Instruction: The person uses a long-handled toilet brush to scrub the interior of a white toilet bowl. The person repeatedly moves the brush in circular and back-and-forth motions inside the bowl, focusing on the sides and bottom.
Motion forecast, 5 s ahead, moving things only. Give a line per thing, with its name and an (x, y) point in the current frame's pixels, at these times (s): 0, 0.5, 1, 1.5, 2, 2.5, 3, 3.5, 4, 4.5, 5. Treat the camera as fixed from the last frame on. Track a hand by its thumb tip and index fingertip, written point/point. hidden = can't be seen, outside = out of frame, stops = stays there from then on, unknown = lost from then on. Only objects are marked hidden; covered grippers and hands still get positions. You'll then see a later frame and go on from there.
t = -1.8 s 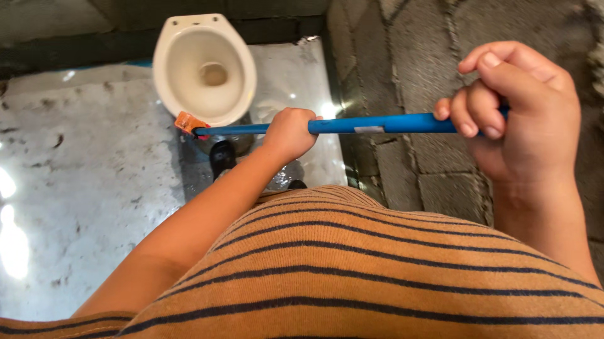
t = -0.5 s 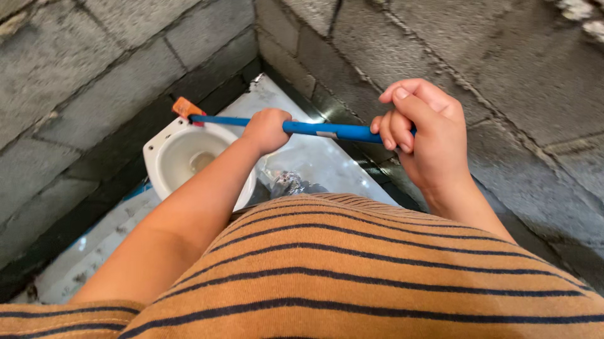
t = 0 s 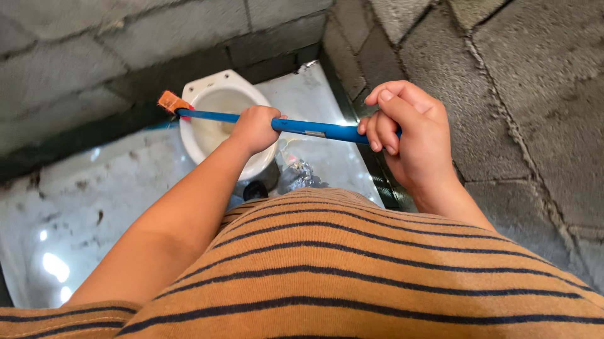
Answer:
long blue-handled toilet brush with orange tag: (289, 126) (295, 152) (413, 160) (419, 152) (370, 122) (310, 127) (324, 141) (405, 149) (409, 142) (374, 132) (317, 137)
left hand: (285, 119)/(279, 127) (287, 158)/(288, 159) (388, 157)/(374, 164) (399, 144)/(381, 149) (357, 115)/(344, 119) (301, 122)/(295, 130) (317, 137)/(309, 147) (387, 143)/(371, 154) (388, 135)/(376, 140) (359, 122)/(345, 129) (309, 128)/(301, 136)
right hand: (384, 93)/(372, 102) (384, 77)/(373, 90) outside outside (531, 107)/(507, 112) (430, 77)/(416, 87) (440, 67)/(429, 83) (589, 93)/(571, 104) (572, 139)/(549, 144) (513, 131)/(494, 134) (429, 107)/(416, 115)

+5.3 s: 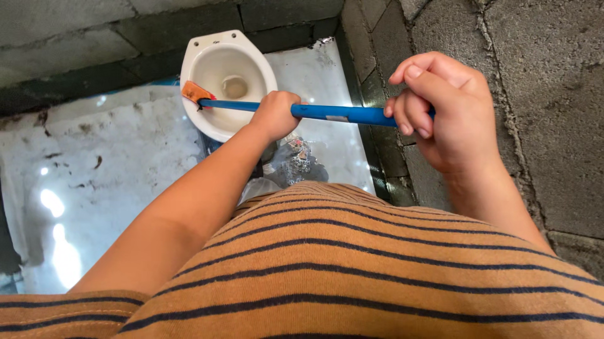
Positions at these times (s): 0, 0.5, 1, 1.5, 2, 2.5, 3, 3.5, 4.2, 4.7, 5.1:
long blue-handled toilet brush with orange tag: (310, 112) (365, 123) (419, 128) (411, 113) (343, 91) (287, 108) (349, 116) (449, 154) (422, 122) (359, 87) (348, 96)
left hand: (304, 107)/(299, 115) (346, 123)/(340, 129) (398, 119)/(383, 121) (377, 108)/(372, 109) (324, 93)/(319, 96) (277, 117)/(275, 120) (332, 118)/(323, 127) (417, 145)/(399, 151) (393, 112)/(380, 116) (339, 84)/(329, 93) (328, 97)/(319, 108)
right hand: (414, 70)/(399, 81) (524, 77)/(501, 88) (590, 149)/(568, 148) (575, 134)/(551, 133) (500, 70)/(480, 75) (392, 34)/(380, 45) (505, 32)/(490, 43) outside (591, 148)/(570, 147) (510, 61)/(493, 68) (499, 23)/(483, 35)

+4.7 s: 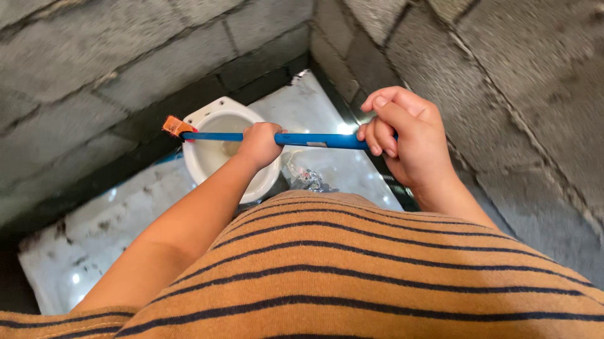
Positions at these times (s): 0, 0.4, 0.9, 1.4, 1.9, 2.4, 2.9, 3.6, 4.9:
long blue-handled toilet brush with orange tag: (291, 139) (281, 151) (357, 152) (407, 154) (372, 145) (316, 145) (289, 177) (426, 169) (349, 108)
left hand: (285, 135)/(280, 144) (278, 149)/(274, 160) (342, 152)/(336, 163) (383, 150)/(378, 154) (351, 144)/(343, 144) (305, 143)/(299, 147) (285, 171)/(280, 179) (392, 175)/(386, 178) (339, 105)/(328, 112)
right hand: (380, 99)/(369, 108) (353, 77)/(345, 88) (474, 69)/(463, 82) (556, 116)/(539, 125) (507, 125)/(490, 136) (419, 112)/(409, 121) (363, 118)/(357, 130) outside (461, 85)/(444, 96)

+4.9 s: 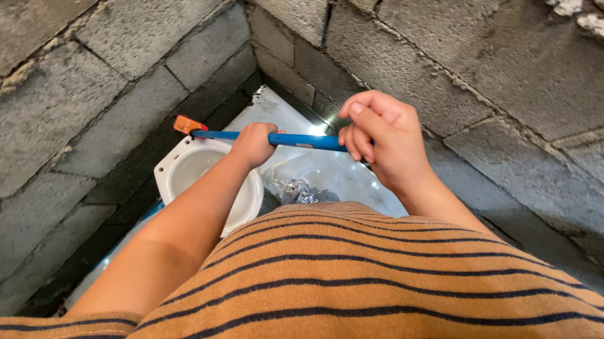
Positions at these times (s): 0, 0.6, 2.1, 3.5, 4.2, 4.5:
long blue-handled toilet brush with orange tag: (283, 139) (281, 177) (310, 164) (332, 181) (342, 167) (314, 171)
left hand: (283, 133)/(276, 141) (278, 174)/(274, 182) (306, 157)/(296, 165) (323, 182)/(321, 189) (324, 162)/(320, 164) (301, 166)/(301, 167)
right hand: (355, 105)/(345, 117) (341, 120)/(335, 131) (397, 137)/(387, 145) (417, 95)/(409, 109) (452, 142)/(438, 150) (400, 154)/(388, 162)

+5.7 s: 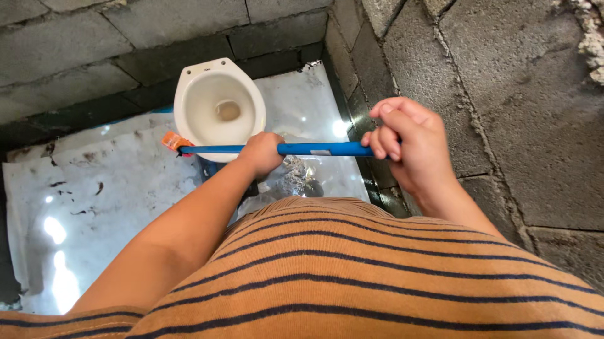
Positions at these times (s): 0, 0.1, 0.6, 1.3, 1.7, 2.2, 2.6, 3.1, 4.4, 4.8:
long blue-handled toilet brush with orange tag: (294, 149) (304, 151) (386, 162) (348, 124) (329, 105) (313, 116) (303, 149) (323, 152) (341, 125) (284, 128)
left hand: (281, 153)/(281, 154) (291, 156)/(291, 156) (372, 153)/(360, 159) (342, 120)/(331, 123) (327, 102)/(316, 106) (298, 120)/(297, 121) (287, 158)/(288, 157) (304, 156)/(303, 159) (323, 123)/(321, 124) (273, 128)/(270, 131)
right hand: (385, 108)/(375, 114) (406, 106)/(395, 111) (561, 144)/(541, 151) (456, 138)/(439, 140) (435, 109)/(419, 111) (421, 99)/(409, 104) (393, 106)/(383, 114) (440, 100)/(429, 106) (471, 137)/(456, 139) (384, 114)/(373, 118)

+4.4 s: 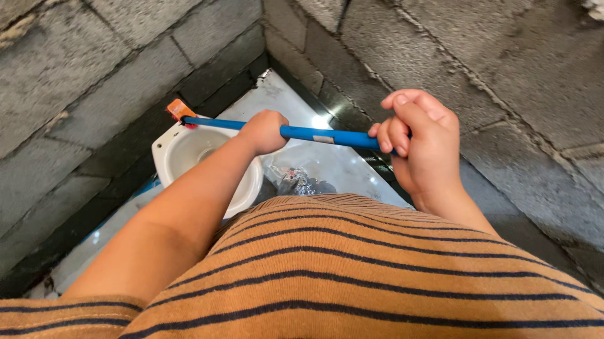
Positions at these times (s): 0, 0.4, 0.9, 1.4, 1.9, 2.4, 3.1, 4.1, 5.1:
long blue-handled toilet brush with orange tag: (296, 133) (247, 157) (254, 181) (303, 162) (371, 153) (355, 140) (270, 163) (369, 158) (334, 136)
left hand: (284, 136)/(284, 138) (242, 160)/(241, 163) (255, 187)/(255, 190) (294, 172)/(295, 174) (355, 152)/(347, 160) (342, 132)/(332, 141) (268, 159)/(262, 166) (355, 155)/(346, 167) (323, 130)/(312, 138)
right hand: (400, 97)/(388, 104) (320, 109)/(313, 117) (300, 112)/(294, 120) (385, 70)/(376, 82) (516, 85)/(501, 93) (487, 114)/(469, 120) (346, 104)/(339, 115) (501, 71)/(489, 85) (449, 99)/(439, 105)

